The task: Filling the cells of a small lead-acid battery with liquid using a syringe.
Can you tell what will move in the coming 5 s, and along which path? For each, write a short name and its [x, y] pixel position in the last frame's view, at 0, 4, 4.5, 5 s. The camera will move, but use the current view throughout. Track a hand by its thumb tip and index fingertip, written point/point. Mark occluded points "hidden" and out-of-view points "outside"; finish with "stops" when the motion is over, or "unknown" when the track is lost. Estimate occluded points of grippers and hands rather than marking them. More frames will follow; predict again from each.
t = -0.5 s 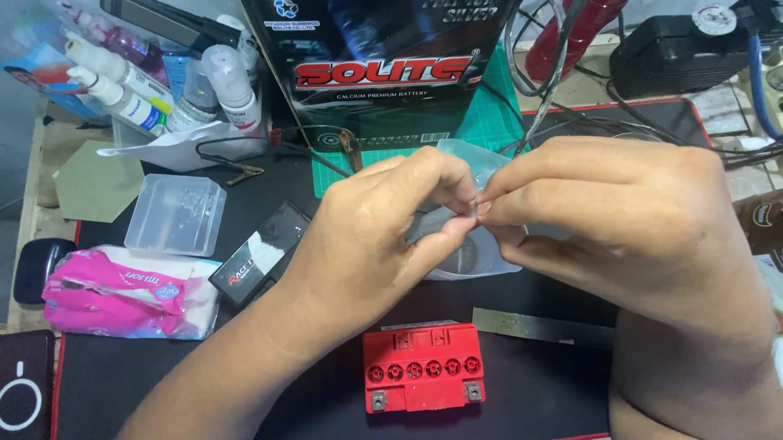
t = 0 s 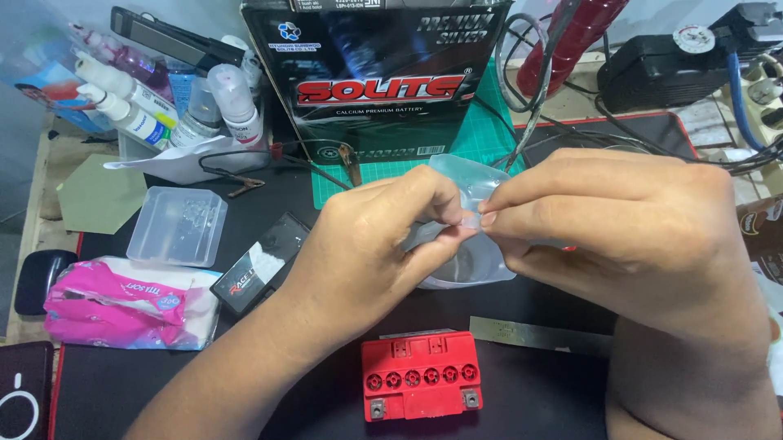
right hand: [487, 221]/[489, 229] [508, 202]/[530, 208] [508, 197]/[532, 208] [504, 193]/[529, 202]

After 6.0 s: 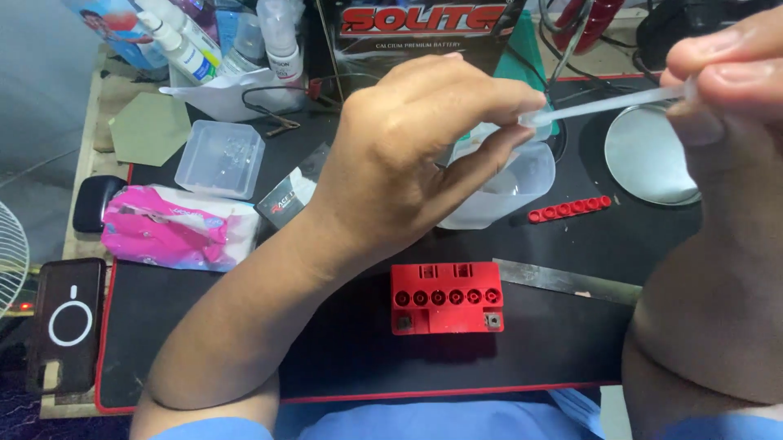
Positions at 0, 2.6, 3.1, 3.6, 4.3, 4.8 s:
clear plastic syringe: [538, 120] [477, 285] [473, 283] [470, 288] [467, 291] [464, 293]
left hand: [526, 126]/[531, 104] [453, 288]/[465, 291] [456, 286]/[468, 287] [462, 287]/[478, 292] [462, 290]/[463, 288] [463, 295]/[468, 292]

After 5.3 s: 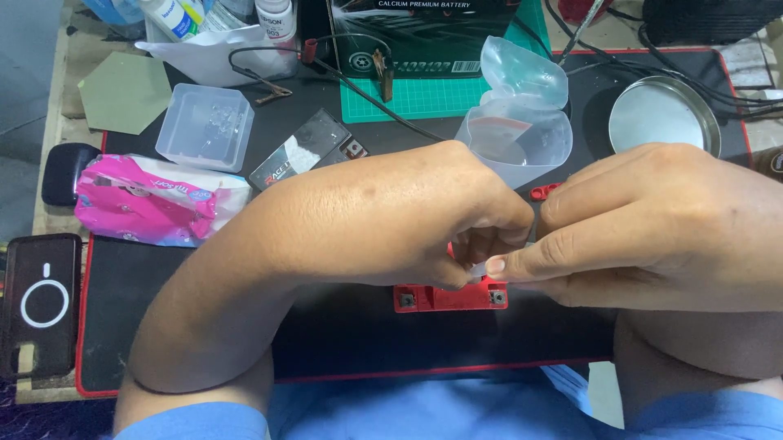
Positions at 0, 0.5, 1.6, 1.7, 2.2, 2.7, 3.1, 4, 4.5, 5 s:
clear plastic syringe: [478, 270] [476, 274] [621, 122] [617, 114] [555, 87] [526, 110] [528, 106] [538, 101] stops
left hand: [467, 271]/[480, 268] [468, 277]/[482, 270] [569, 161]/[584, 127] [575, 141]/[586, 112] [542, 92]/[551, 70] [518, 123]/[535, 89] [522, 125]/[521, 96] [524, 132]/[515, 103] stops
right hand: [532, 288]/[494, 275] [534, 290]/[488, 276] [636, 153]/[654, 120] [632, 149]/[647, 115] [557, 97]/[564, 80] [546, 115]/[543, 101] [546, 114]/[548, 98] [582, 76]/[622, 54] [582, 74]/[622, 45] [586, 62]/[607, 36]

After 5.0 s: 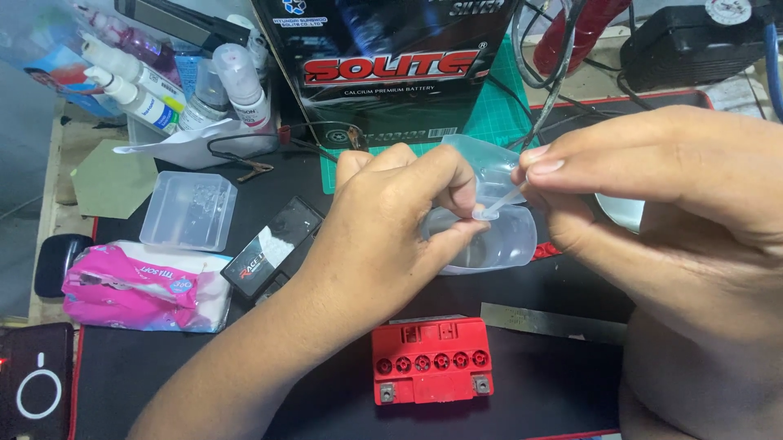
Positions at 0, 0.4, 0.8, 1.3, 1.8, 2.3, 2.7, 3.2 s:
clear plastic syringe: [487, 211] [488, 210] [492, 210] [493, 211] [491, 215] [489, 216] [491, 217] [496, 229]
left hand: [485, 230]/[466, 211] [479, 229]/[477, 207] [482, 227]/[472, 227] [474, 232]/[471, 233] [457, 224]/[471, 237] [456, 221]/[471, 235] [460, 218]/[472, 236] [443, 230]/[476, 247]
right hand: [526, 180]/[539, 168] [537, 176]/[550, 171] [525, 174]/[542, 168] [520, 180]/[535, 172] [514, 177]/[529, 176] [518, 174]/[530, 178] [556, 184]/[574, 177] [596, 206]/[615, 183]

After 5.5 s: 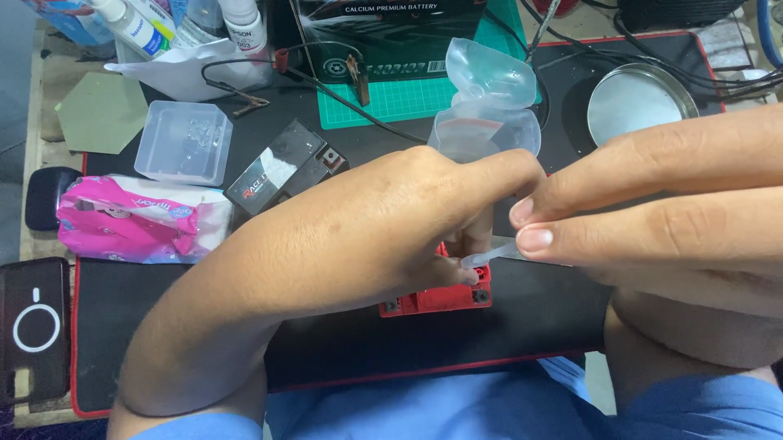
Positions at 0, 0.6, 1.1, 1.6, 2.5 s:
left hand: [457, 272]/[505, 223] [447, 273]/[491, 231] [441, 271]/[485, 229] [443, 262]/[491, 231] [454, 262]/[490, 238]

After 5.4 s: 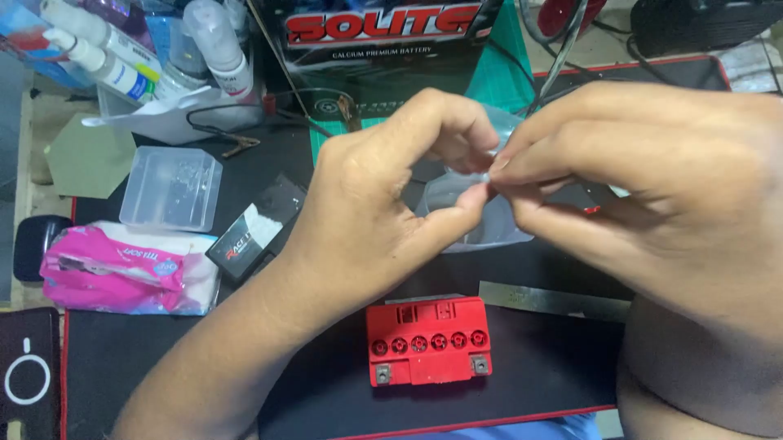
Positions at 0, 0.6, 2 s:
clear plastic syringe: [485, 177] [491, 193] [492, 184]
left hand: [478, 187]/[487, 152] [484, 202]/[496, 165] [483, 208]/[482, 179]
right hand: [494, 175]/[499, 184] [500, 208]/[514, 208] unknown

